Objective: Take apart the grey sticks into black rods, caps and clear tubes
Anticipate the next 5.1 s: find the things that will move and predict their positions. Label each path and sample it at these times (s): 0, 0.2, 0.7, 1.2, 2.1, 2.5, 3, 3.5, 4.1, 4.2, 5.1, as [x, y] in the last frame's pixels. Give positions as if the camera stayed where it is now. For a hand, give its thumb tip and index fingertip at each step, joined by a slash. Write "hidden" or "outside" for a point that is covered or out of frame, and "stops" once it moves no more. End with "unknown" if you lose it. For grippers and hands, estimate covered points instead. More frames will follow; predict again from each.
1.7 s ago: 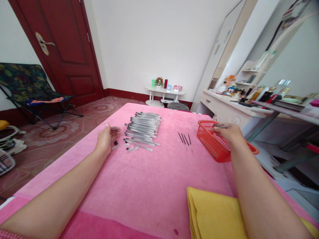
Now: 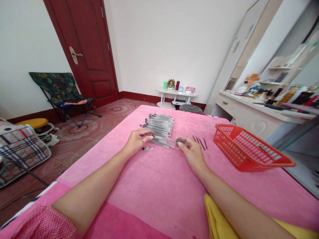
grey stick with clear tube: [165, 139] [165, 139] [165, 140] [168, 141] [166, 142] [168, 140] [171, 140] [172, 140] [168, 138] [168, 138] [176, 133]
small black cap: hidden hidden hidden hidden hidden hidden [143, 128] [137, 134] hidden hidden hidden
left hand: [153, 137]/[155, 134] [152, 136]/[154, 135] [153, 133]/[150, 142] [157, 138]/[158, 137] [156, 137]/[146, 142] [158, 137]/[156, 140] [145, 125]/[137, 135] [136, 133]/[137, 136] [157, 133]/[157, 131] [154, 132]/[155, 132] [154, 130]/[156, 131]
right hand: [179, 143]/[176, 141] [178, 143]/[175, 141] [178, 145]/[175, 142] [179, 144]/[177, 145] [179, 146]/[174, 144] [180, 144]/[178, 148] [183, 143]/[178, 140] [182, 143]/[179, 140] [179, 141]/[178, 147] [181, 141]/[180, 146] [182, 136]/[177, 139]

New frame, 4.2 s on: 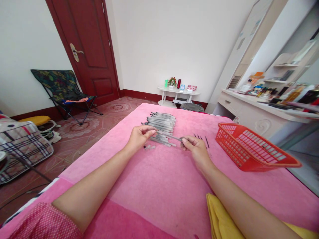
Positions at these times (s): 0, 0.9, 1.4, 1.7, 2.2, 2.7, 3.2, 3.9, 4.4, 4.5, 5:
grey stick with clear tube: [170, 136] [178, 132] [193, 133] [197, 138] [168, 140] [164, 135] [159, 133] [162, 136] [158, 132] [157, 130] [180, 140]
thin black rod: hidden [178, 123] [207, 129] hidden hidden hidden hidden hidden hidden hidden hidden
small clear cap: hidden hidden hidden hidden hidden [172, 149] [193, 133] [209, 130] hidden hidden hidden
left hand: [156, 130]/[157, 130] [156, 128]/[157, 130] [176, 147]/[175, 152] [177, 149]/[175, 154] [172, 141]/[178, 139] [169, 139]/[170, 141] [164, 136]/[167, 139] [167, 140]/[168, 141] [162, 134]/[165, 135] [162, 133]/[165, 134] [182, 156]/[182, 159]
right hand: [183, 139]/[182, 145] [184, 135]/[180, 137] [201, 132]/[202, 139] [207, 136]/[208, 144] [174, 141]/[172, 150] [171, 154]/[171, 155] [194, 133]/[193, 131] [209, 131]/[208, 130] [177, 152]/[172, 141] [176, 147]/[171, 138] [179, 140]/[178, 139]

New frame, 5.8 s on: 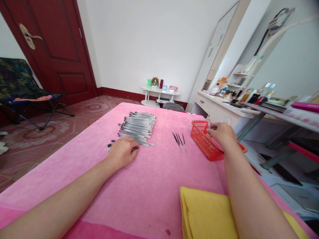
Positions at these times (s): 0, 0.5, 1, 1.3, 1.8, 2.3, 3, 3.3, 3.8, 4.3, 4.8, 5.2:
grey stick with clear tube: [141, 141] [141, 141] [141, 141] [141, 141] [141, 141] [141, 141] [150, 136] [151, 135] [150, 137] [150, 137] [153, 135] [153, 137]
left hand: [136, 149]/[138, 151] [136, 149]/[138, 151] [136, 149]/[138, 151] [136, 149]/[138, 151] [137, 149]/[138, 151] [138, 149]/[138, 150] [138, 140]/[135, 136] [135, 138]/[136, 132] [135, 138]/[136, 138] [134, 133]/[128, 146] [137, 139]/[136, 144] [139, 142]/[138, 147]
right hand: [209, 130]/[210, 129] [212, 123]/[215, 121] [215, 120]/[219, 118] [217, 123]/[219, 118] [214, 127]/[216, 127] [161, 146]/[154, 144] [164, 136]/[163, 134] [167, 135]/[166, 133] [162, 136]/[163, 137] [162, 137]/[161, 136] [166, 134]/[166, 135] [165, 134]/[165, 136]

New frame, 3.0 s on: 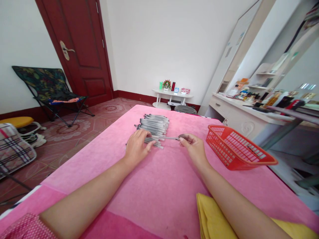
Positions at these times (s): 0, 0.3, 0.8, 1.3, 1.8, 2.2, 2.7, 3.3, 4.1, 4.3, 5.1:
grey stick with clear tube: [165, 138] [167, 137] [166, 139] [166, 140] [169, 138] [169, 140] [173, 136] [186, 130] [184, 128] [184, 128] [204, 123]
left hand: [155, 141]/[152, 138] [152, 139]/[152, 134] [152, 140]/[153, 140] [151, 135]/[145, 147] [154, 141]/[153, 145] [156, 144]/[154, 149] [159, 132]/[157, 143] [174, 127]/[174, 130] [162, 124]/[159, 132] [158, 125]/[160, 129] [160, 126]/[158, 131]
right hand: [180, 139]/[179, 137] [184, 138]/[182, 137] [179, 139]/[179, 140] [178, 140]/[177, 139] [182, 137]/[182, 138] [181, 138]/[181, 140] [188, 136]/[185, 136] [199, 129]/[199, 133] [198, 129]/[197, 128] [200, 128]/[198, 128] [221, 124]/[218, 126]

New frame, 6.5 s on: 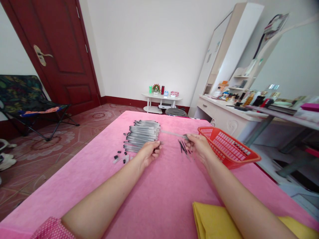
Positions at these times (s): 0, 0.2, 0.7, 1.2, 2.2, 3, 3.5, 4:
grey stick with clear tube: [175, 135] [169, 137] [162, 137] [155, 132] [182, 134] [209, 138] hidden hidden
grey stick with clear tube: hidden hidden hidden [141, 152] [141, 152] [141, 152] [143, 154] [160, 147]
left hand: [162, 143]/[164, 144] [169, 145]/[170, 144] [169, 141]/[171, 142] [161, 133]/[160, 139] [169, 142]/[168, 156] [153, 153]/[147, 157] [146, 156]/[151, 155] [163, 148]/[167, 148]
right hand: [185, 134]/[186, 139] [178, 139]/[179, 140] [169, 147]/[167, 153] [165, 153]/[166, 157] [183, 132]/[181, 135] [210, 137]/[209, 139] [181, 144]/[178, 145] [168, 150]/[168, 155]

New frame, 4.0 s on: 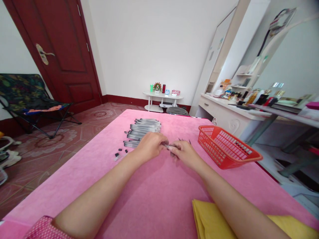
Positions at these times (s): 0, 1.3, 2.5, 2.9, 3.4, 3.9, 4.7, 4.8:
grey stick with clear tube: [160, 145] [146, 134] [184, 135] [181, 138] stops
left hand: [163, 146]/[168, 146] [151, 126]/[153, 128] [173, 144]/[171, 141] [167, 139]/[167, 148] [169, 139]/[166, 151] [174, 143]/[170, 149] [173, 142]/[169, 150] [171, 141]/[169, 151]
right hand: [169, 148]/[168, 153] [168, 161]/[170, 165] [179, 135]/[179, 136] [176, 138]/[177, 138] stops

